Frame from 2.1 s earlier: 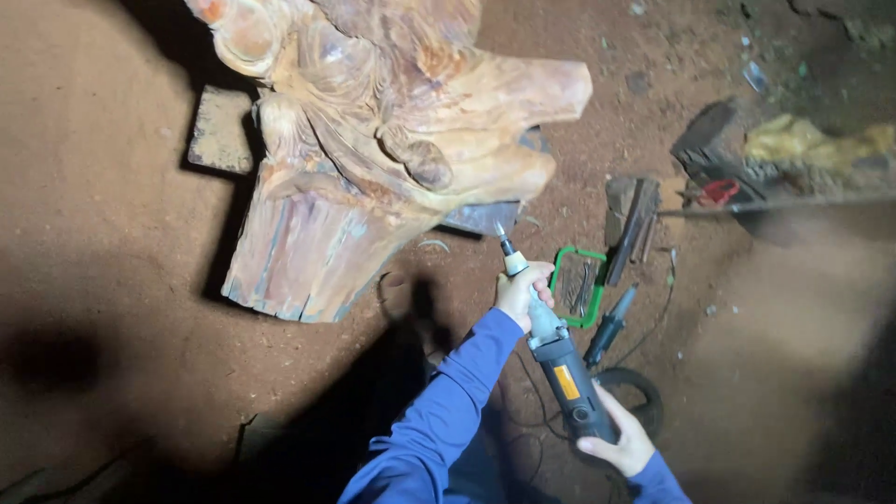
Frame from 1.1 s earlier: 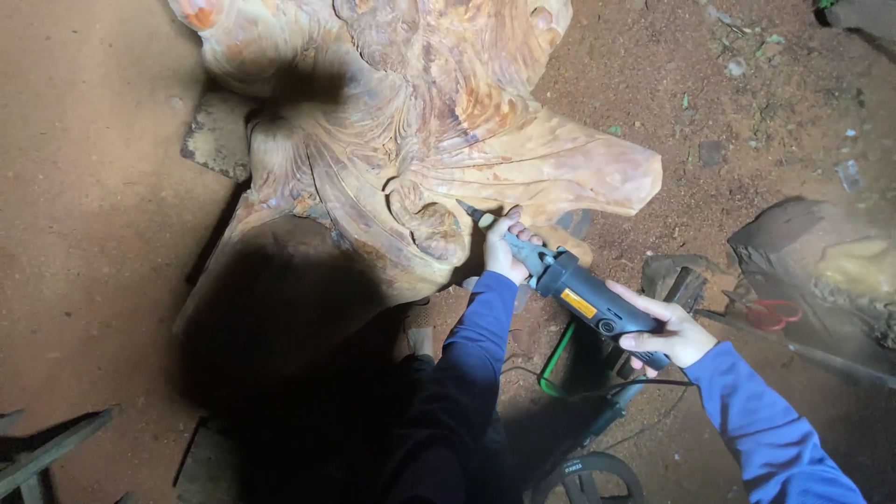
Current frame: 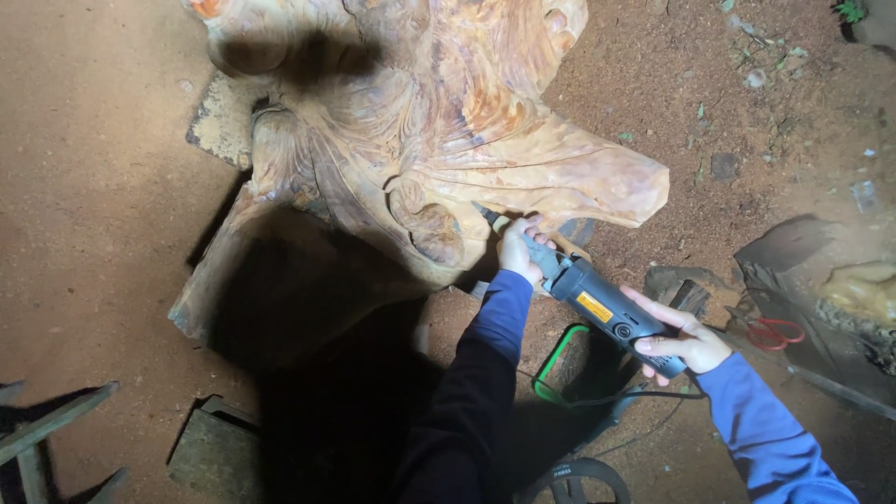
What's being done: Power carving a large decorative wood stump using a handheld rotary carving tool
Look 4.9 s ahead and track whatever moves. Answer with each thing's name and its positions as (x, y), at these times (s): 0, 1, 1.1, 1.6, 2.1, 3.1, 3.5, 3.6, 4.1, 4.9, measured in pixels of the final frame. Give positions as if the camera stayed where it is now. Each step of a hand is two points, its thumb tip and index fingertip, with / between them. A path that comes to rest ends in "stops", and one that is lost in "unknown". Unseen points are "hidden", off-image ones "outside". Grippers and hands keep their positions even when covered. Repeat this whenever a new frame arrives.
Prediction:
dark gray corded rotary carving tool: (578, 281) (611, 291) (613, 291) (619, 292) (625, 294) (641, 294) (644, 296) (647, 297) (654, 298) (679, 301)
left hand: (537, 220)/(540, 219) (563, 228)/(568, 224) (565, 228)/(570, 224) (570, 228)/(576, 224) (579, 231)/(584, 227) (596, 232)/(600, 228) (600, 232)/(604, 228) (601, 233)/(606, 229) (609, 234)/(615, 231) (633, 235)/(638, 234)
right hand: (638, 354)/(623, 298) (674, 356)/(656, 295) (676, 357)/(657, 296) (681, 357)/(662, 297) (690, 358)/(671, 299) (707, 361)/(688, 302) (710, 362)/(690, 303) (712, 362)/(692, 304) (720, 366)/(699, 307) (747, 372)/(727, 313)

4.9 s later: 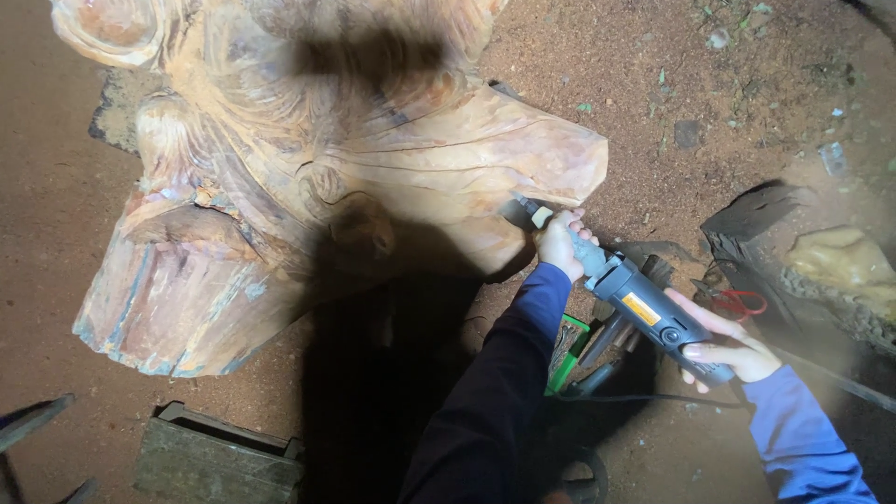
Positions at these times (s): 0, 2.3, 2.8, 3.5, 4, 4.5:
dark gray corded rotary carving tool: (622, 283) outside outside (160, 426) (92, 277) (7, 87)
left hand: (575, 215)/(580, 213) outside/(439, 495) (318, 497)/(336, 472) (156, 341)/(182, 329) (146, 148)/(180, 135) outside

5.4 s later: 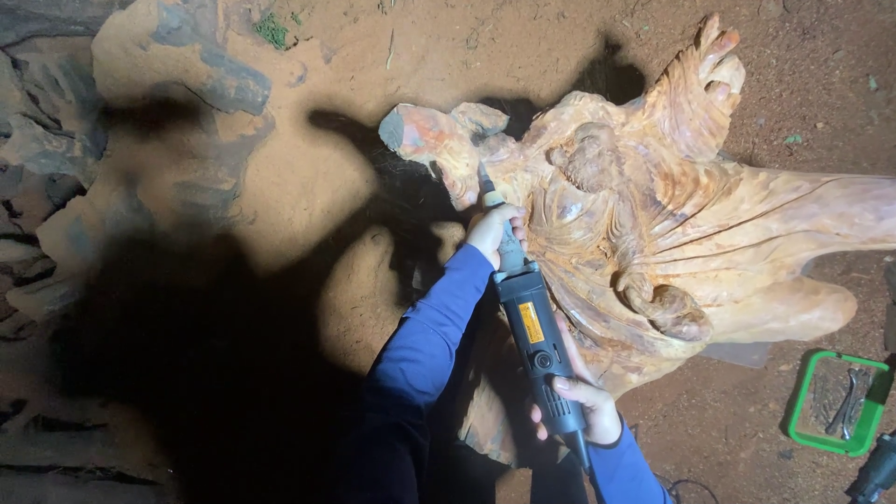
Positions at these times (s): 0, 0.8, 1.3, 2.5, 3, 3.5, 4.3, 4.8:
dark gray corded rotary carving tool: (522, 291) (529, 294) (549, 291) (599, 279) (563, 287) (564, 280) (645, 320) (637, 230)
left hand: (525, 208)/(513, 217) (527, 212)/(517, 220) (538, 210)/(524, 220) (583, 199)/(573, 200) (541, 198)/(535, 208) (541, 199)/(529, 208) (599, 229)/(609, 233) (563, 176)/(566, 166)
right hand: (554, 385)/(557, 318) (563, 385)/(561, 318) (596, 378)/(584, 312) (652, 370)/(639, 300) (612, 370)/(611, 302) (615, 364)/(615, 295) (712, 422)/(714, 344) (724, 299)/(699, 236)

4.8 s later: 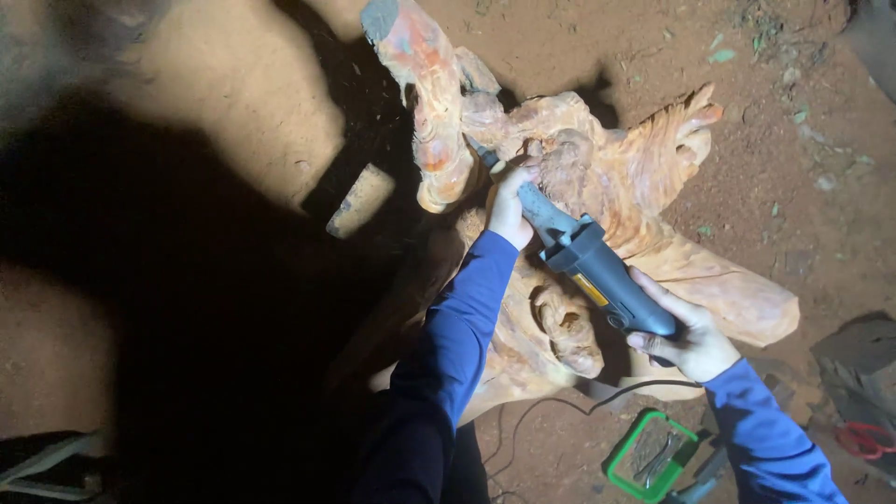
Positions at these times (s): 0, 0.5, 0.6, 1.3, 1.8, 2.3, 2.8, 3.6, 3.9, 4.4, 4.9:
dark gray corded rotary carving tool: (581, 251) (581, 236) (581, 234) (581, 239) (581, 241) (586, 240) (597, 222) (607, 210) (607, 211) (601, 220) (599, 243)
left hand: (533, 168)/(537, 160) (528, 159)/(532, 157) (528, 160)/(530, 159) (530, 165)/(533, 157) (531, 172)/(534, 160) (532, 171)/(533, 159) (530, 156)/(540, 141) (537, 146)/(538, 157) (538, 146)/(538, 149) (538, 150)/(537, 147) (547, 162)/(545, 143)
right hand: (632, 344)/(634, 276) (642, 329)/(636, 254) (642, 328)/(637, 254) (643, 331)/(635, 257) (645, 332)/(638, 257) (650, 332)/(641, 255) (685, 313)/(664, 234) (696, 300)/(674, 214) (696, 301)/(674, 218) (683, 320)/(670, 240) (672, 359)/(664, 274)

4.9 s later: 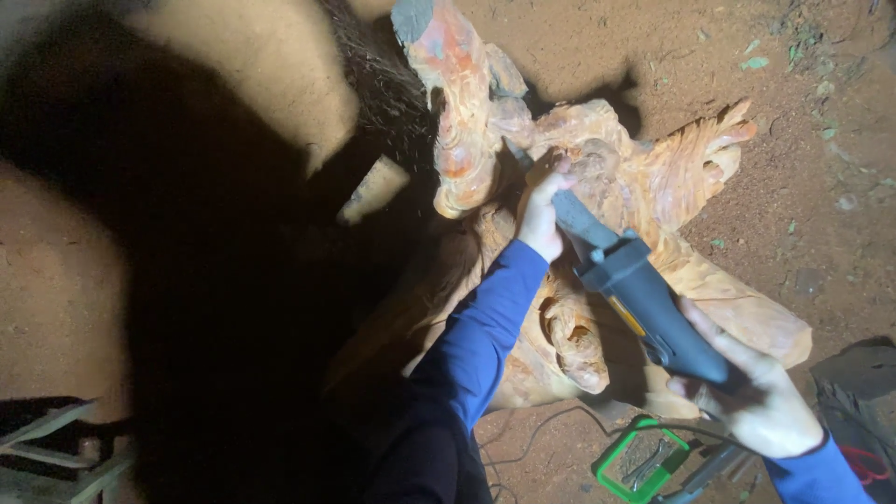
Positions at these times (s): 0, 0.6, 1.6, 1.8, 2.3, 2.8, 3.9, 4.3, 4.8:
dark gray corded rotary carving tool: (619, 269) (611, 254) (560, 313) (549, 296) (546, 285) (549, 284) (614, 247) stops
left hand: (573, 180)/(570, 156) (550, 167)/(557, 151) (562, 212)/(562, 196) (547, 210)/(546, 182) (541, 193)/(540, 174) (544, 193)/(545, 175) (570, 167)/(569, 153) stops
right hand: (683, 396)/(684, 308) (674, 371)/(673, 283) (564, 419)/(599, 361) (553, 393)/(584, 337) (552, 379)/(582, 320) (557, 376)/(587, 317) (641, 328)/(649, 267) (639, 326)/(649, 270) (648, 324)/(656, 268)

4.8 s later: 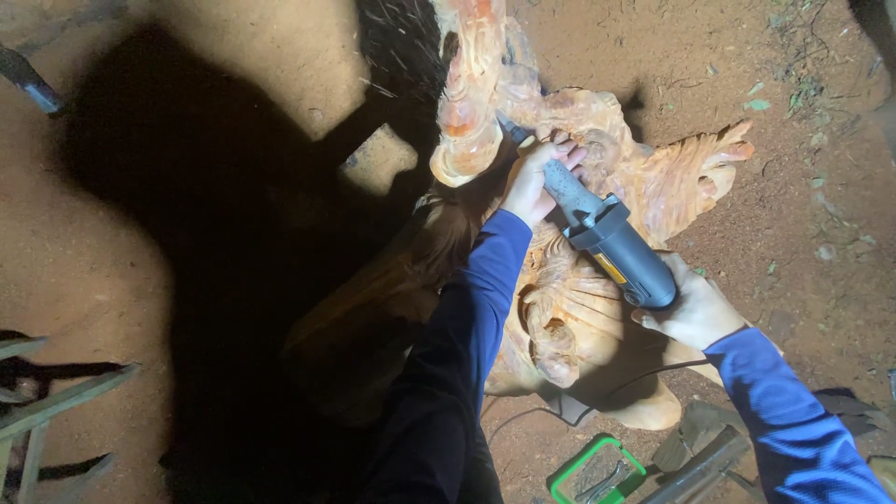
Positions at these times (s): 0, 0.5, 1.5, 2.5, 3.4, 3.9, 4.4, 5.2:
dark gray corded rotary carving tool: (603, 230) (605, 227) (609, 226) (627, 209) (627, 209) (628, 213) (625, 223) (613, 335)
left hand: (569, 146)/(571, 139) (563, 147)/(568, 141) (564, 149)/(569, 136) (575, 132)/(576, 129) (569, 139)/(576, 128) (570, 143)/(574, 127) (574, 148)/(586, 143) (598, 226)/(611, 224)
right hand: (626, 317)/(641, 264) (643, 314)/(647, 257) (651, 313)/(652, 260) (673, 291)/(667, 234) (681, 293)/(670, 243) (682, 298)/(672, 249) (675, 312)/(669, 263) (640, 471)/(640, 380)

